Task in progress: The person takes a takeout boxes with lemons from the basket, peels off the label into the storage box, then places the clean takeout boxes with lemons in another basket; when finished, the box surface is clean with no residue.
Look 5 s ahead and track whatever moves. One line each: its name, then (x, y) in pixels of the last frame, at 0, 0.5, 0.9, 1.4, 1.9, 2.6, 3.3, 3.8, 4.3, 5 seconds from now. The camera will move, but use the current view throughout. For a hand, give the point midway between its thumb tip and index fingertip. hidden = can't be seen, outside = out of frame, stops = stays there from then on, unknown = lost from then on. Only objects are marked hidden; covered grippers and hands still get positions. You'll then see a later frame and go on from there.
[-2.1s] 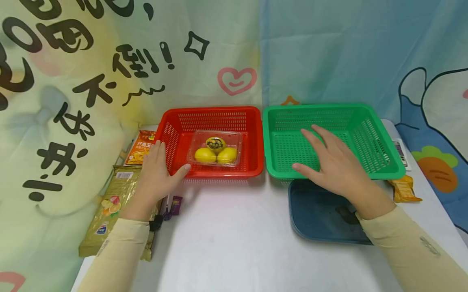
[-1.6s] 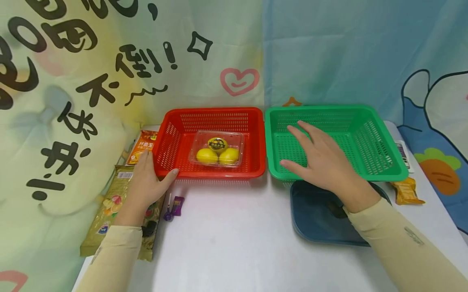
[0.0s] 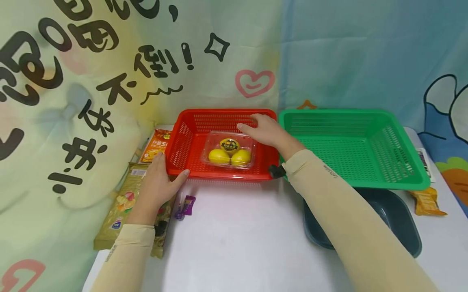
clear plastic box of lemons: (230, 151) (230, 151) (230, 151) (229, 151) (228, 151) (226, 151) (224, 151) (223, 150) (219, 145) (227, 140)
black and gold label sticker: (230, 146) (230, 146) (230, 146) (230, 145) (228, 145) (226, 146) (224, 146) (221, 144) (218, 140) (226, 134)
right hand: (250, 122) (251, 126) (250, 133) (250, 137) (249, 141) (245, 140) (244, 136) (244, 134) (243, 130) (253, 123)

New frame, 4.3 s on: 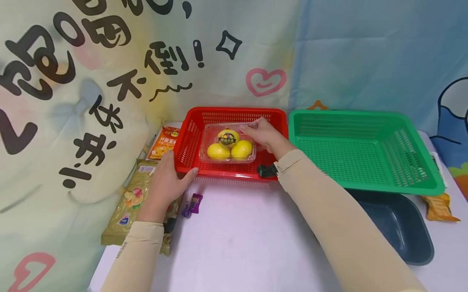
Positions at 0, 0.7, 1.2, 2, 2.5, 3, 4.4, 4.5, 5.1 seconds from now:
clear plastic box of lemons: (228, 144) (237, 139) (250, 154) (258, 201) (257, 216) (255, 223) (252, 221) stops
black and gold label sticker: (227, 139) (236, 133) (249, 151) (258, 199) (256, 214) (253, 221) (251, 216) stops
left hand: (194, 159) (195, 161) (196, 161) (197, 162) (198, 162) (197, 162) (192, 159) (192, 159) (213, 176)
right hand: (252, 129) (264, 122) (278, 134) (285, 176) (283, 192) (281, 202) stops

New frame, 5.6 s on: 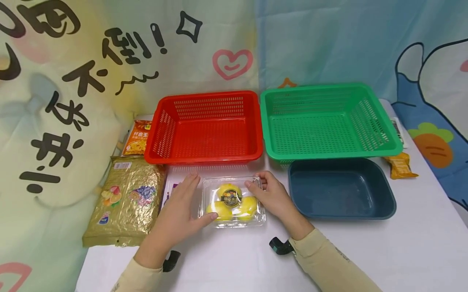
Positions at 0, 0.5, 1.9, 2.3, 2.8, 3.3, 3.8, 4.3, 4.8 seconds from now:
left hand: (214, 194) (217, 201) stops
right hand: (256, 179) (256, 179) (225, 194) (223, 196) (228, 200) (229, 199) (231, 197) (233, 198) (235, 197)

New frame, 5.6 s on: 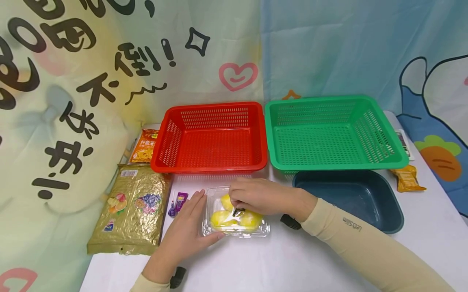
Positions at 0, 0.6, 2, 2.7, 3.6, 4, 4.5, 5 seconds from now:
black and gold label sticker: (238, 211) (241, 210) (252, 207) (278, 196) (311, 197) (317, 199) (322, 202) (321, 204)
right hand: (242, 205) (246, 205) (260, 199) (285, 189) (314, 189) (320, 192) (324, 195) (320, 197)

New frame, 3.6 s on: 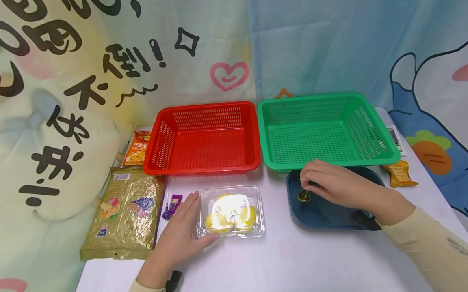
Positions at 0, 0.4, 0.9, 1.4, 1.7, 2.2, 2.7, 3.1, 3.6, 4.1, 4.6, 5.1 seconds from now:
black and gold label sticker: (304, 196) (311, 198) (315, 201) (314, 202) (312, 201) stops
right hand: (307, 188) (314, 190) (318, 193) (314, 195) (312, 194) (309, 193) (307, 193) (309, 195) (314, 197) (305, 197) (317, 176) (349, 148)

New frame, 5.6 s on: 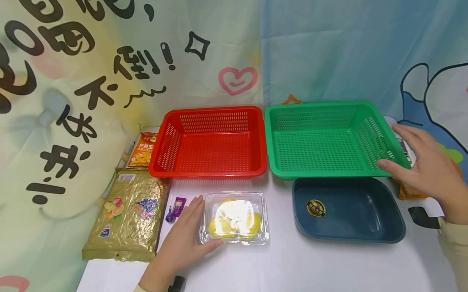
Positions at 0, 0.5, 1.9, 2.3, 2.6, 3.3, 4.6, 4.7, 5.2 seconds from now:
clear plastic box of lemons: (235, 218) hidden (235, 219) (235, 219) (235, 219) (235, 219) (238, 219) (239, 217) (241, 203)
right hand: (387, 143) (393, 150) (393, 154) unknown

